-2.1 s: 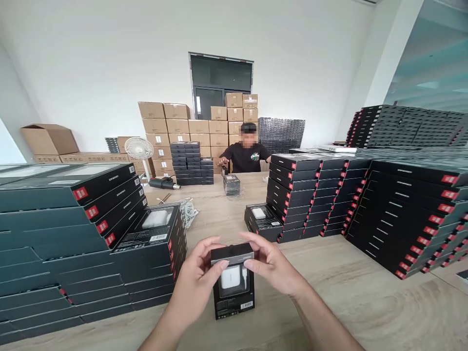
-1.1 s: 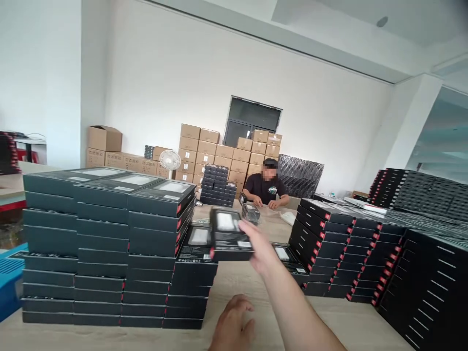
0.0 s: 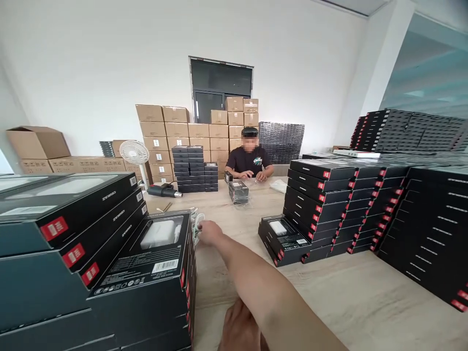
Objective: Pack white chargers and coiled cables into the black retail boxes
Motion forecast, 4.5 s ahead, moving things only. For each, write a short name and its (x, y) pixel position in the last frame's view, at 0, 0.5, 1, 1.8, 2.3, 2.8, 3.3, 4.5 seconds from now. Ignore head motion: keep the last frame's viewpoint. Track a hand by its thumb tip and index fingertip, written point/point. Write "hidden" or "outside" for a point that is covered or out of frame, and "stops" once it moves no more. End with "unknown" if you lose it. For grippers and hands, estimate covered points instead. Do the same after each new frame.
coiled white cable: (197, 224) (265, 300) (242, 321) (241, 312) (265, 307) (258, 312) (264, 338) (242, 314)
coiled white cable: hidden (275, 304) (270, 294) (230, 266) stops
left hand: (263, 340)/(271, 314) (237, 322)/(242, 292) (234, 341)/(242, 316) (248, 327)/(240, 302) (264, 320)/(265, 321) (255, 310)/(253, 340) (256, 318)/(259, 338) (255, 327)/(244, 331)
right hand: (195, 228)/(197, 226) (250, 269)/(246, 273) (281, 330)/(269, 308) (238, 299)/(244, 299) (266, 280)/(262, 256) (263, 286)/(263, 293) (272, 323)/(270, 330) (253, 309)/(245, 301)

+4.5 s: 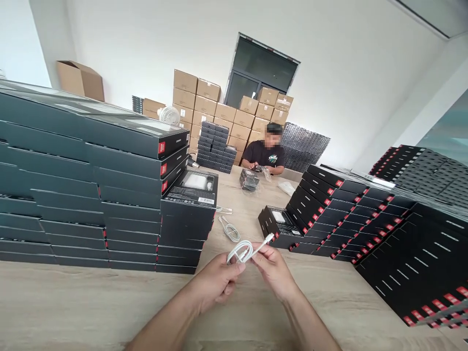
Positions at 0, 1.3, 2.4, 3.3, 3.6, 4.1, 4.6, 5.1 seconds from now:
black retail box with window: (282, 221) (282, 221) (282, 221) (282, 221) (280, 224) (257, 273) (261, 289) (230, 311)
coiled white cable: (241, 253) (239, 256) (236, 263) (256, 272) (274, 275) stops
left hand: (250, 262)/(237, 266) (233, 264)/(237, 266) (239, 259)/(237, 265) (260, 268)/(261, 275) (252, 275)/(251, 279) (251, 251)/(256, 253) (285, 310)/(257, 241) (240, 350)/(257, 277)
right hand: (249, 253)/(243, 249) (241, 256)/(242, 256) (246, 265)/(247, 281) (260, 240)/(249, 251) (282, 243)/(280, 232) (265, 316)/(255, 295) (256, 324)/(259, 288) outside/(260, 304)

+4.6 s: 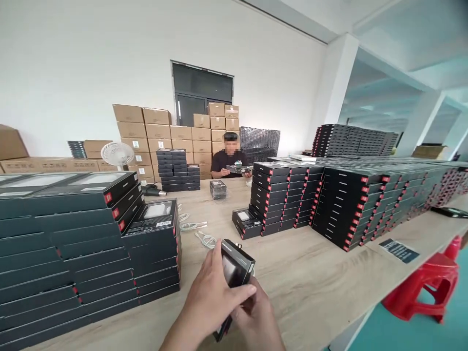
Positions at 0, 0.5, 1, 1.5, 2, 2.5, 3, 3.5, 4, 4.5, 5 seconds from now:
black retail box with window: (234, 278) (218, 304) (214, 313) (193, 319) (166, 328) (108, 349) stops
coiled white cable: (247, 263) (247, 263) (247, 263) (247, 263) (247, 263) (247, 263) (249, 269) (219, 253) (222, 259) (213, 254) (219, 252)
clear plastic tray with white charger: hidden hidden hidden hidden (202, 292) (219, 310) (220, 286) stops
left hand: (244, 282)/(221, 243) (223, 329)/(224, 269) (221, 324)/(236, 278) (196, 336)/(209, 282) (176, 331)/(181, 281) unknown
right hand: (225, 300)/(228, 277) (238, 313)/(224, 286) (237, 311)/(229, 289) (227, 297)/(217, 273) (204, 292)/(210, 296) (221, 265)/(220, 275) (242, 261)/(246, 254) (223, 238)/(222, 245) (227, 236)/(226, 247) (219, 252)/(219, 260) (220, 253)/(226, 263)

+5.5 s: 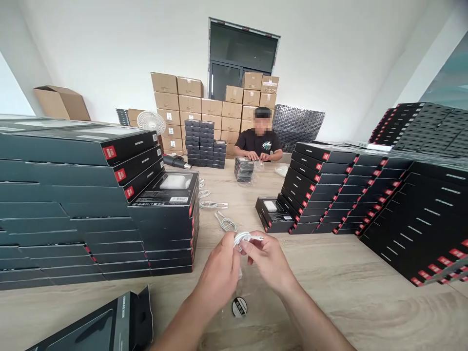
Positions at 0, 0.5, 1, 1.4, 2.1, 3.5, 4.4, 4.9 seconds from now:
coiled white cable: (242, 242) (243, 256) (247, 246) (249, 242) (238, 249) (240, 260) (240, 275) (235, 271)
clear plastic tray with white charger: (238, 293) (238, 293) (237, 279) (235, 239) (228, 236) (228, 247) (233, 254) (226, 252)
left hand: (238, 246)/(240, 251) (243, 250)/(245, 251) (230, 281)/(223, 285) (234, 242)/(228, 237) (232, 245)/(222, 242) (242, 262)/(236, 236) (243, 265)/(240, 235) (235, 262)/(230, 229)
right hand: (240, 241)/(241, 246) (246, 239)/(242, 243) (253, 231)/(253, 241) (256, 231)/(253, 231) (254, 234)/(246, 225) (255, 233)/(254, 234) (250, 242)/(241, 242) (245, 242)/(236, 234)

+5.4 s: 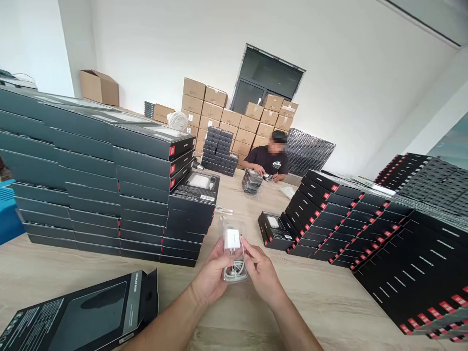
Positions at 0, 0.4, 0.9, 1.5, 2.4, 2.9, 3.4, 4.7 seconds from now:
black retail box with window: (80, 313) (80, 313) (80, 313) (80, 313) (203, 315) (266, 304) (284, 261) (259, 281)
coiled white cable: (235, 270) (235, 268) (244, 262) (246, 273) (242, 272) (271, 291) hidden hidden
clear plastic tray with white charger: (234, 251) (234, 248) (246, 247) (251, 258) (262, 269) (287, 279) (287, 238) (259, 279)
left hand: (237, 261)/(234, 232) (232, 262)/(237, 235) (249, 266)/(244, 246) (191, 317)/(194, 280) (210, 324)/(225, 256) (256, 326)/(268, 256) (278, 284)/(263, 225) (249, 266)/(251, 244)
right hand: (244, 254)/(239, 236) (255, 247)/(252, 231) (258, 246)/(255, 234) (268, 243)/(266, 235) (292, 281)/(291, 259) (336, 291)/(310, 267) (299, 248)/(290, 232) (287, 274)/(285, 260)

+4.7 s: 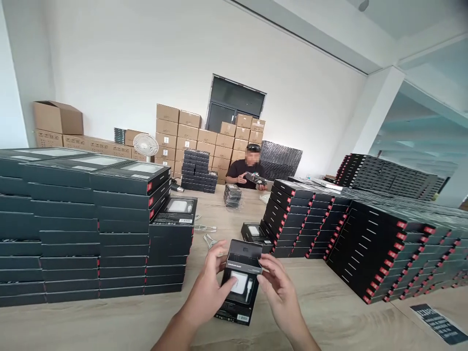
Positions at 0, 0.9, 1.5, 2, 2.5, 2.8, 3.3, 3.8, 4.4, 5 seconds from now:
black retail box with window: (238, 288) (238, 294) (246, 249) (177, 205) stops
coiled white cable: (211, 242) (211, 242) (211, 242) (211, 242) (211, 242) (211, 247) (221, 264) (234, 266) (231, 262) (232, 259)
clear plastic tray with white charger: (240, 287) (237, 294) (249, 239) hidden hidden hidden hidden hidden hidden hidden
left hand: (231, 277)/(231, 256) (227, 272)/(236, 274) (224, 261)/(229, 264) unknown
right hand: (262, 276)/(261, 265) (256, 277)/(253, 277) (264, 227)/(264, 217) (183, 211)/(190, 191) (199, 217)/(201, 198) (212, 252)/(216, 245) (223, 268)/(223, 262) (242, 248)/(240, 258) (243, 249)/(240, 256) (243, 255)/(240, 260)

